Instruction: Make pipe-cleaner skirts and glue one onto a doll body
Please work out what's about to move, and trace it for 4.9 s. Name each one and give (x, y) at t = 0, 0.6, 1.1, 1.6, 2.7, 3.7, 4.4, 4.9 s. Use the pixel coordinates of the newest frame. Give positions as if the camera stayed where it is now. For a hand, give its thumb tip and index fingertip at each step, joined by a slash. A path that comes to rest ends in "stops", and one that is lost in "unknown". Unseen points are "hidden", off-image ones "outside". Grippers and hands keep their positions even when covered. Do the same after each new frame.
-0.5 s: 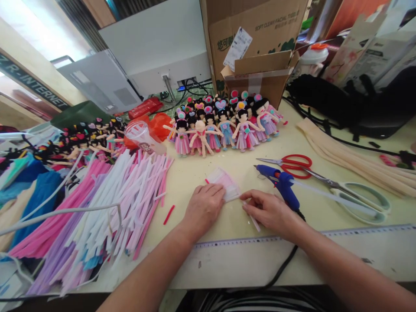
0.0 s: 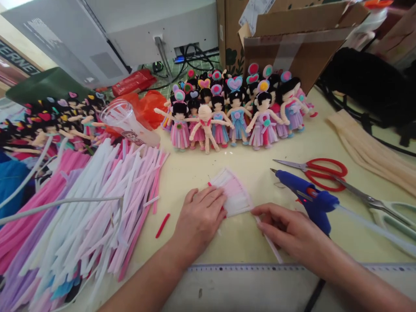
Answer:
blue hot glue gun: (312, 199) (312, 199) (312, 199) (309, 193) hidden (311, 199) (300, 197) (297, 199)
left hand: (225, 209)/(228, 198) (246, 220)/(251, 210) (256, 223)/(255, 210) (246, 214)/(248, 210) (243, 209)/(246, 203) (252, 214)/(253, 204) (250, 208)/(252, 207) (253, 208)/(252, 207)
right hand: (257, 223)/(250, 219) (261, 227)/(262, 227) (334, 228)/(336, 222) (292, 205)/(302, 200) unknown

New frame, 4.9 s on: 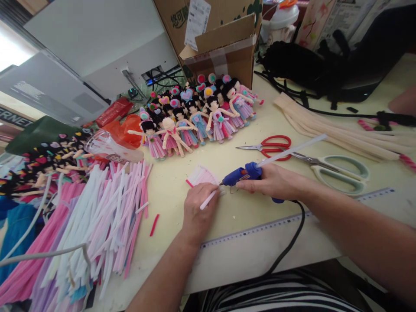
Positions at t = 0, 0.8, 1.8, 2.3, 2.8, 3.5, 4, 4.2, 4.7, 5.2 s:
blue hot glue gun: (244, 174) (245, 175) (247, 176) (247, 177) (247, 177) (248, 179) (268, 172) (275, 170) stops

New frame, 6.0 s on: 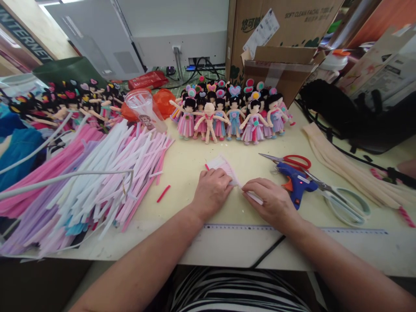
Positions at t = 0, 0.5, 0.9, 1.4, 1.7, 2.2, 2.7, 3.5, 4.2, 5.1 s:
pink and white pipe-cleaner skirt: (221, 167) (221, 166) (222, 166) (222, 167) (222, 167) (222, 166) (225, 175) (221, 173) (222, 173) (226, 177)
left hand: (233, 186)/(230, 185) (232, 185)/(230, 184) (233, 186)/(230, 184) (232, 185)/(230, 184) (233, 185)/(230, 184) (232, 185)/(230, 184) (223, 168)/(223, 166) (218, 152)/(217, 151) (220, 153)/(218, 154) (222, 169)/(225, 160)
right hand: (246, 192)/(242, 193) (245, 195)/(240, 198) (245, 195)/(241, 200) (245, 194)/(241, 200) (246, 194)/(242, 201) (245, 194)/(242, 200) (244, 193)/(240, 200) stops

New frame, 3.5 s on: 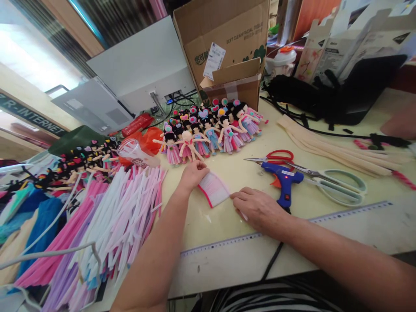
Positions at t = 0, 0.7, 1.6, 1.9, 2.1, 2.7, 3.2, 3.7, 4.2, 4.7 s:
pink and white pipe-cleaner skirt: (214, 189) (214, 189) (219, 192) (221, 189) (222, 190) (212, 182) (222, 187) (216, 187) stops
left hand: (207, 170)/(206, 169) (208, 171)/(207, 173) (213, 185)/(215, 175) (222, 192)/(218, 176) (224, 192)/(220, 175) (234, 208)/(232, 188) (227, 193)/(220, 175) (211, 176)/(208, 168) (196, 179)/(197, 187) (201, 182)/(200, 175)
right hand: (238, 206)/(236, 212) (238, 207)/(236, 212) (237, 206)/(237, 212) (237, 206)/(237, 212) (237, 206)/(237, 211) (238, 207)/(238, 210) (247, 209)/(238, 211) (246, 209)/(240, 211) (310, 170)/(297, 167) (337, 183)/(325, 173)

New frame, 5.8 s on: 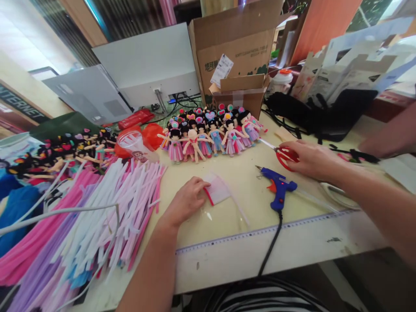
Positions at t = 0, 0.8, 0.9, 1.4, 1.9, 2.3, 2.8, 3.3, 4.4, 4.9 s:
pink and white pipe-cleaner skirt: (216, 190) (219, 185) (219, 185) (218, 182) (221, 185) (221, 183) (221, 183) (222, 183) (220, 180) (220, 179)
red-handled scissors: (283, 153) (266, 220) (261, 219) (244, 201) (244, 200) (243, 200) (241, 200) (240, 199) (236, 194) (230, 194)
left hand: (201, 197)/(211, 187) (209, 190)/(214, 184) (209, 190)/(215, 184) (211, 185)/(214, 182) (209, 188)/(215, 181) (210, 186)/(214, 181) (211, 186)/(215, 181) (212, 185)/(215, 181) (212, 183)/(214, 179) (212, 182)/(213, 177)
right hand: (283, 163)/(276, 153) (268, 219)/(262, 215) (261, 220)/(258, 217) (247, 203)/(244, 200) (243, 200)/(239, 194) (243, 201)/(238, 194) (242, 202)/(239, 197) (241, 200)/(238, 196) (237, 194)/(235, 191) (231, 194)/(227, 189)

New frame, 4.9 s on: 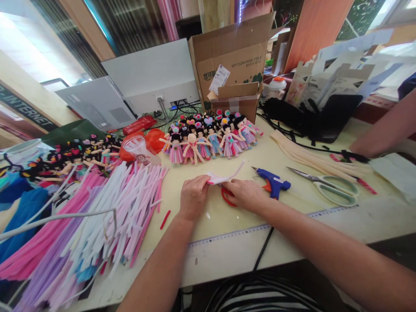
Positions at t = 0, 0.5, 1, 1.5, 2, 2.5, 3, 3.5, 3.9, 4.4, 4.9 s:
pink and white pipe-cleaner skirt: (218, 179) (218, 178) (194, 162) (211, 158) (217, 178) (215, 181) (214, 168) (221, 163) (213, 172) (210, 170) (209, 172)
red-handled scissors: (228, 193) (228, 192) (263, 181) (276, 164) (277, 159) stops
left hand: (210, 182)/(211, 178) (211, 183)/(213, 179) (192, 170)/(194, 176) (208, 164)/(207, 166) (208, 171)/(210, 172) (209, 170)/(208, 170) (222, 184)/(224, 174) (209, 173)/(205, 160) (213, 172)/(210, 169) (194, 165)/(196, 173) (203, 166)/(203, 170)
right hand: (228, 193)/(225, 189) (228, 191)/(227, 187) (260, 183)/(256, 177) (261, 150)/(258, 155) (227, 174)/(229, 177) (224, 177)/(227, 181) (222, 167)/(221, 174) (229, 161)/(229, 161) (219, 179)/(218, 174) (219, 182)/(226, 183) (219, 183)/(224, 183)

